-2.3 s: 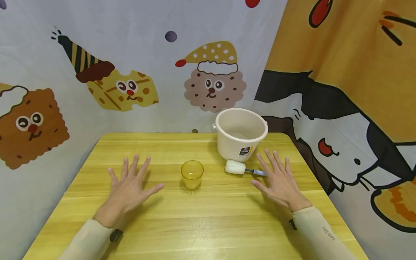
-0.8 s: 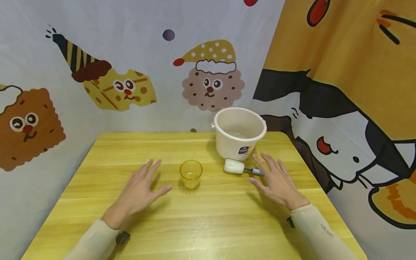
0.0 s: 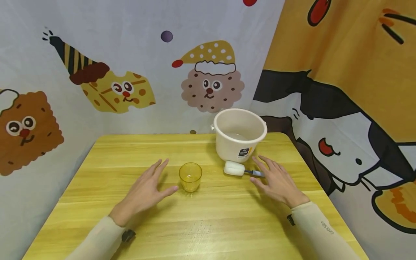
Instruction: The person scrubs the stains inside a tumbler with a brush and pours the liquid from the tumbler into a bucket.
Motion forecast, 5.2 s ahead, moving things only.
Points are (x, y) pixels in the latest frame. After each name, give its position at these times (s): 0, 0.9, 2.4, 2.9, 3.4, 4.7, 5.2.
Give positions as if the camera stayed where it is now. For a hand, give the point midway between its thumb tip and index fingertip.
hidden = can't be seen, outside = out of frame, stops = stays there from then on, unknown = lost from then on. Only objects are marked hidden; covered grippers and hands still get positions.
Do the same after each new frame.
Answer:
left hand: (173, 173) (182, 175) (189, 174) (191, 173) (193, 173) stops

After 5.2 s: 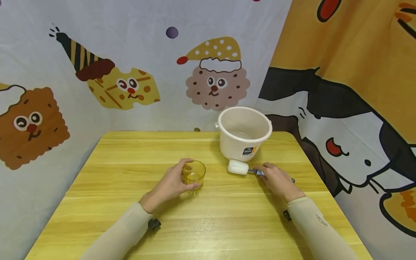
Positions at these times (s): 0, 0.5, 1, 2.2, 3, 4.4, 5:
sponge brush with blue handle: (259, 173) (258, 173) (259, 173) (257, 171) (253, 164) (246, 163) (239, 163)
right hand: (258, 173) (258, 173) (258, 173) (258, 172) (255, 165) (245, 163) (239, 163)

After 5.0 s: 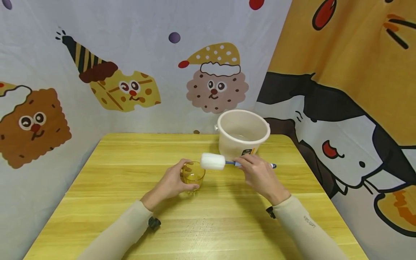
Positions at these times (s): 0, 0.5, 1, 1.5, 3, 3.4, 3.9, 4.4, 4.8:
sponge brush with blue handle: (238, 164) (234, 164) (231, 164) (230, 163) (227, 161) (226, 160) (225, 159) (221, 157) (215, 154)
right hand: (238, 164) (233, 164) (231, 164) (231, 162) (228, 160) (226, 160) (225, 159) (222, 157) (213, 155)

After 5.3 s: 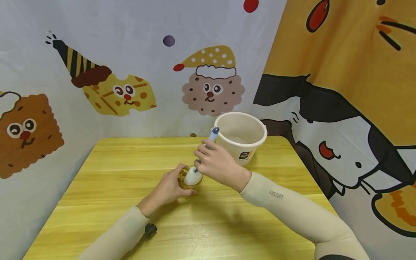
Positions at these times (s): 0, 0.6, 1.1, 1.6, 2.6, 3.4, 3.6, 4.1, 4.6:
right hand: (203, 161) (196, 166) (195, 168) (196, 169) (196, 163) (195, 164) (195, 163) (197, 162) (199, 160)

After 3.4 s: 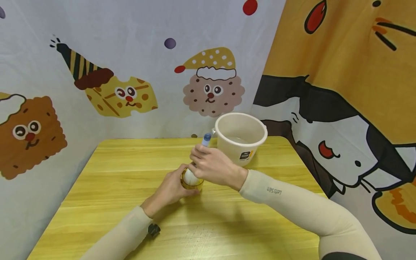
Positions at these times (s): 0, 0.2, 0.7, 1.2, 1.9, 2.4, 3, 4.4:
sponge brush with blue handle: (198, 159) (198, 159) (199, 158) (200, 155) (203, 156) (204, 158) (206, 158) (207, 160)
right hand: (197, 163) (196, 163) (198, 162) (201, 160) (203, 162) (206, 164) (207, 164) (203, 164)

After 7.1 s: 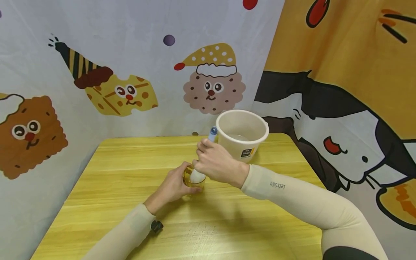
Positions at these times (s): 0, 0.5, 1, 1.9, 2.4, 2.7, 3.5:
right hand: (204, 164) (203, 164) (202, 164) (202, 159) stops

